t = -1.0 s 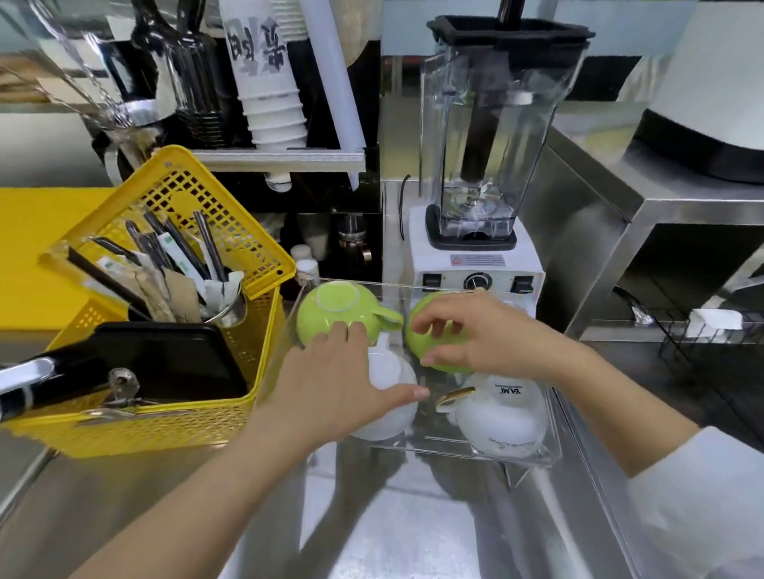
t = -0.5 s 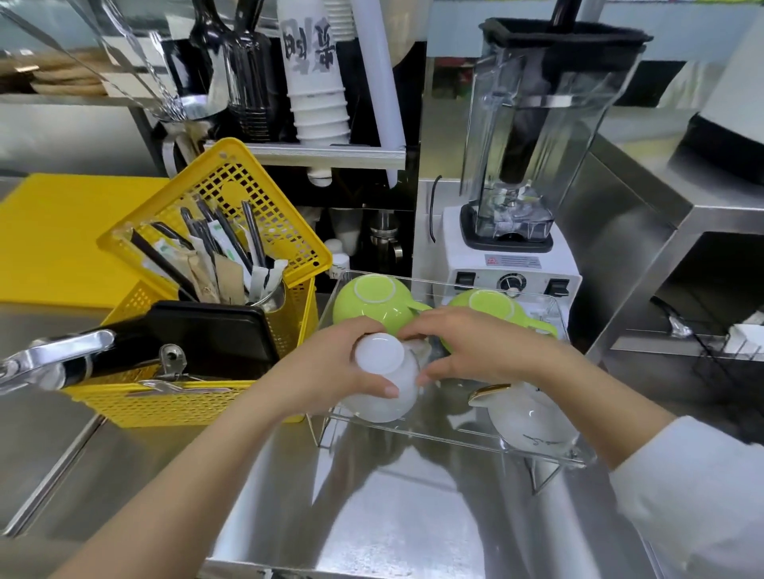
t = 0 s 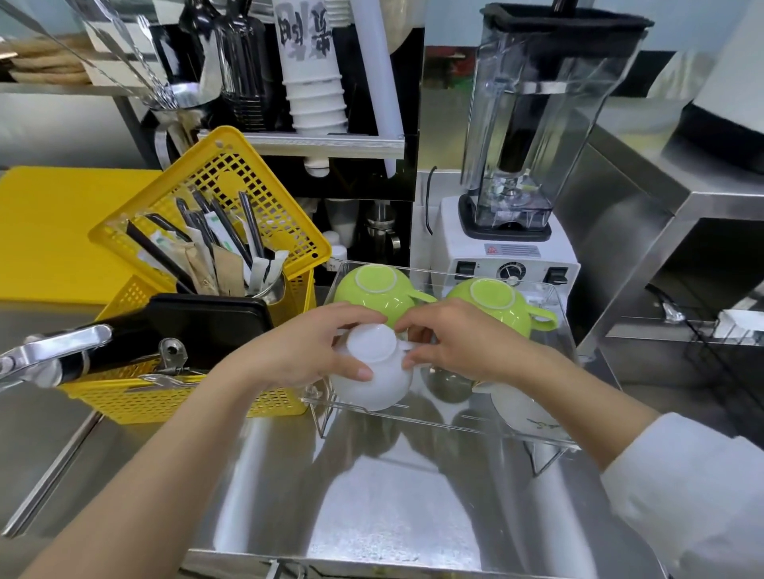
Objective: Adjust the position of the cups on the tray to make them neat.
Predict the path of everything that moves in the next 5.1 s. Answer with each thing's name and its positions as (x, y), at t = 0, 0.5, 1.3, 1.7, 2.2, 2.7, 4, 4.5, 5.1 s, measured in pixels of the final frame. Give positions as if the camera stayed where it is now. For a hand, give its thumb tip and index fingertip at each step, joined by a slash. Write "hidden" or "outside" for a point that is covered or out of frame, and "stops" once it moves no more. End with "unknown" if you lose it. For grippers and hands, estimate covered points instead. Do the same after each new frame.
white logo cup with gold handle: (531, 406) (531, 406) (532, 385) (528, 353) (503, 330) (474, 354) (480, 384) stops
left hand: (374, 375)/(390, 316) (410, 334)/(410, 282) (562, 429)/(539, 396) (543, 372)/(513, 347) (522, 331)/(507, 332) (485, 351)/(499, 337) (498, 416)/(513, 359) (493, 418)/(518, 353) (457, 295)/(445, 260)
right hand: (398, 360)/(391, 334) (416, 348)/(416, 320) (529, 416)/(517, 339) (521, 386)/(521, 310) (494, 365)/(512, 295) (529, 329)/(508, 304) (532, 365)/(524, 361) (532, 375)/(528, 379) (540, 386)/(528, 374)

